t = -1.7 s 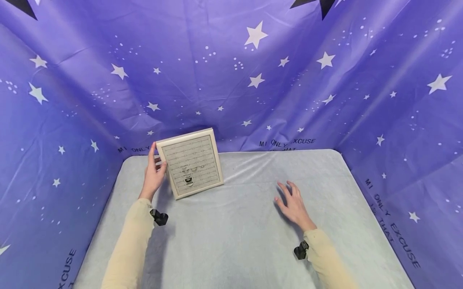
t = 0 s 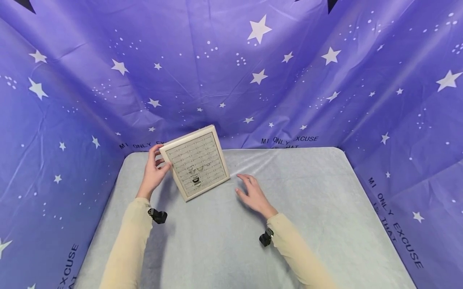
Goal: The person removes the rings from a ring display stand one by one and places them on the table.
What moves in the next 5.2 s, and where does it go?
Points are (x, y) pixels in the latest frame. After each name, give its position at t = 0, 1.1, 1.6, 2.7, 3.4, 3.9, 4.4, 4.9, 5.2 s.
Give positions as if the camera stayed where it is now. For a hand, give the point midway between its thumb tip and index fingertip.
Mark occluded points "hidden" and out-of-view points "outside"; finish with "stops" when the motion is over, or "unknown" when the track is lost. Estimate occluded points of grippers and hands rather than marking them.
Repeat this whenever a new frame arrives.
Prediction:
small silver ring: (190, 167) (190, 167) (189, 167) (199, 176) (220, 181) (236, 184) (251, 183) (260, 183) (264, 182)
left hand: (169, 154) (167, 159) (167, 160) (168, 160) (168, 160) (168, 163) stops
right hand: (240, 183) (196, 168) (191, 171) (205, 179) (224, 182) (239, 184) (254, 185) (264, 183) (268, 183)

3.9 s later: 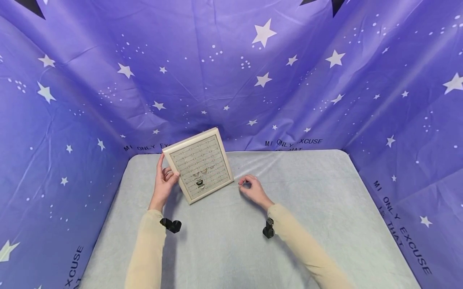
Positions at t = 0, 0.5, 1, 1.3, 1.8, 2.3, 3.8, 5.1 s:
small silver ring: (239, 186) (254, 186) (264, 185) stops
right hand: (243, 187) (258, 187) (267, 186) (271, 186) (271, 186) (271, 184) (237, 183) (199, 176)

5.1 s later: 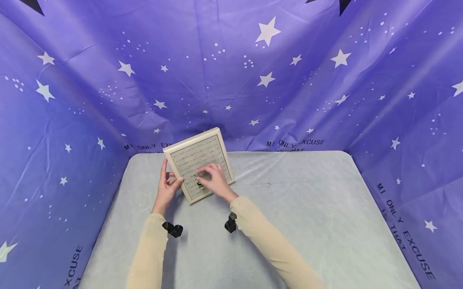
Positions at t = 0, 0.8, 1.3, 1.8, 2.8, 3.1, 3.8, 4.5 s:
thin silver ring: (196, 175) (196, 175) (198, 176) (202, 175) (221, 181) (228, 183) (243, 180) (261, 182)
right hand: (200, 177) (198, 178) (201, 178) (204, 175) (224, 183) (231, 184) (247, 182) (266, 184)

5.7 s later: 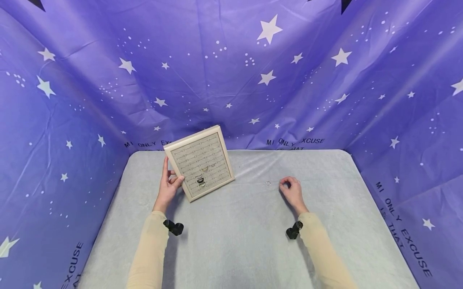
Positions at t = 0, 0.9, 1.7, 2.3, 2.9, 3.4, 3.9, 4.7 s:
right hand: (285, 184) (283, 186) (278, 186) (256, 194) (243, 193) (230, 189) (220, 183) (208, 172)

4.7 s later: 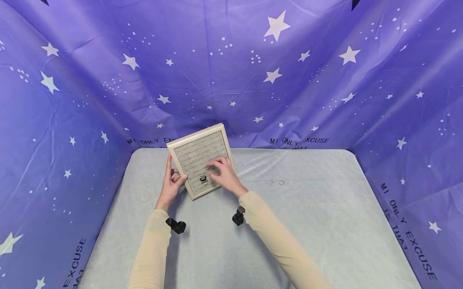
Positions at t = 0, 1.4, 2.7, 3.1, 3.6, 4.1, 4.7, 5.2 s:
gold ring: (208, 167) (211, 171) (238, 180) (254, 179) (267, 180) (281, 180) (292, 183) (291, 183)
right hand: (211, 170) (215, 172) (242, 183) (257, 182) (272, 183) (286, 183) (297, 184) (296, 185)

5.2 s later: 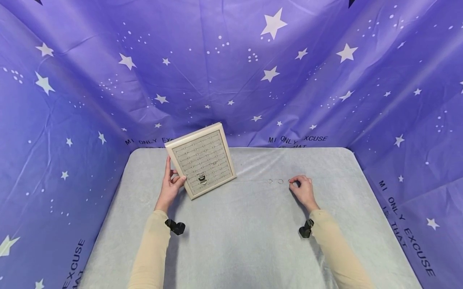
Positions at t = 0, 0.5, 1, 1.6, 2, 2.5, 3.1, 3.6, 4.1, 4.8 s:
right hand: (295, 184) (294, 183) (276, 180) (257, 177) (243, 174) (235, 171) (222, 164) (218, 165) (218, 165) (219, 170)

